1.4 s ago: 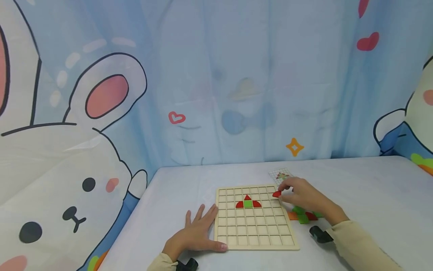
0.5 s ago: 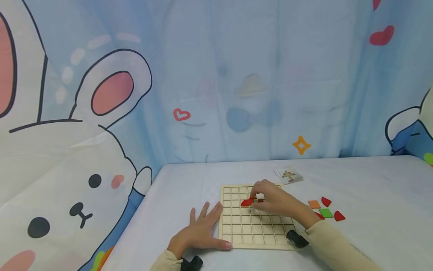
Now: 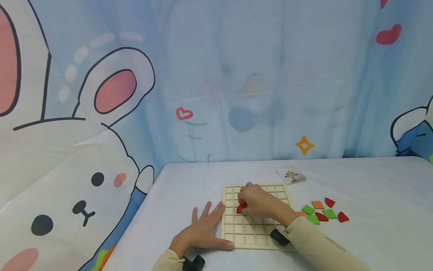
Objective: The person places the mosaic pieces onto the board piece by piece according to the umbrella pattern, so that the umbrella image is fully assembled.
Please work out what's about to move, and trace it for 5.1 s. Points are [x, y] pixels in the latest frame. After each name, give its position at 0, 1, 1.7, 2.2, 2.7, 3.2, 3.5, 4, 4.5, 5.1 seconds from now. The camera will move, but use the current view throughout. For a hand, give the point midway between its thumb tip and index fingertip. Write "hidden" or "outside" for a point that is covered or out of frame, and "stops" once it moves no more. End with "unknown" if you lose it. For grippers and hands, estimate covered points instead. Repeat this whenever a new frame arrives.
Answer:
right hand: [253, 206] [252, 209] [252, 209] [266, 197] [300, 184] [322, 191] [326, 196] [322, 200] [315, 205] [312, 204]

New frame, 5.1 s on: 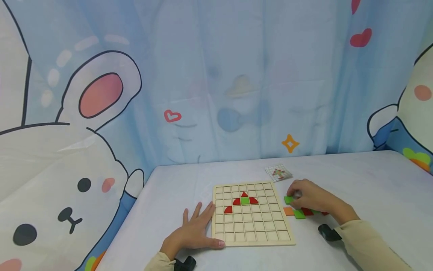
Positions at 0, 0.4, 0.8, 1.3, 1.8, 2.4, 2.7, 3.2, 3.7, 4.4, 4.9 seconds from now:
green square tile: [290, 200] [287, 196] [281, 194] [270, 196] [251, 190] [238, 202] [238, 206] stops
right hand: [298, 199] [296, 195] [289, 194] [278, 195] [259, 190] [249, 202] [248, 205] [249, 206] [248, 207] [249, 203] [254, 190]

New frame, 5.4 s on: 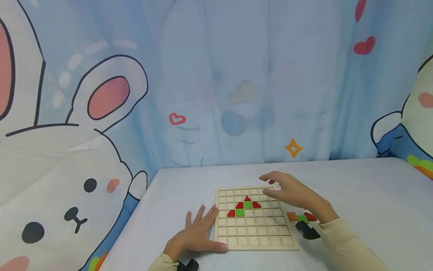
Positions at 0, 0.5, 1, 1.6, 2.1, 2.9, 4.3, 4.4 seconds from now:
orange square tile: [306, 204] [306, 204] [306, 204] [305, 204] [296, 195] [281, 196] [249, 209] [249, 209]
right hand: [271, 184] [303, 187] [312, 200] [312, 202] [302, 194] [288, 197] [259, 211] [259, 211]

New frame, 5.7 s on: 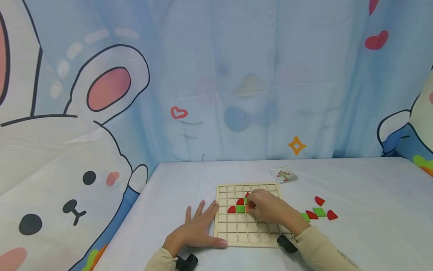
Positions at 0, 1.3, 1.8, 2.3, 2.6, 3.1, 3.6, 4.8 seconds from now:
green square tile: [319, 212] [319, 212] [319, 212] [319, 212] [319, 212] [319, 211] [318, 207] [272, 203]
right hand: [260, 209] [282, 188] [294, 187] [315, 197] [324, 204] [326, 210] [324, 206] [280, 202]

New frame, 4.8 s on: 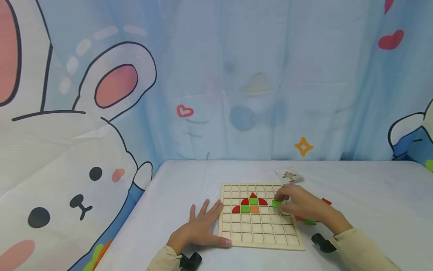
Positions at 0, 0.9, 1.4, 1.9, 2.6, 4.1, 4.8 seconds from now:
green square tile: [277, 204] [269, 209] [265, 209] stops
right hand: [285, 204] [277, 208] [273, 209] [273, 208] [299, 194] [332, 201] [330, 202]

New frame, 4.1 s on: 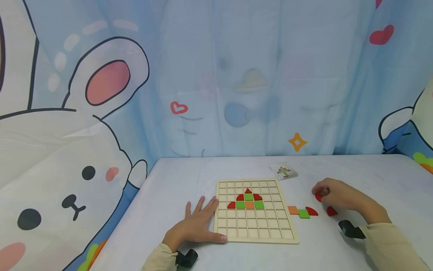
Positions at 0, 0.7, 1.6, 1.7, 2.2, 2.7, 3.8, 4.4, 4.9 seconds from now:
red quarter-circle tile: [319, 197] [315, 196] [311, 197] [311, 197] [309, 193] [301, 191] [274, 198] [268, 203] [268, 203]
right hand: [325, 195] [323, 196] [317, 197] [317, 196] [315, 195] [308, 191] [281, 200] [276, 204] [275, 205]

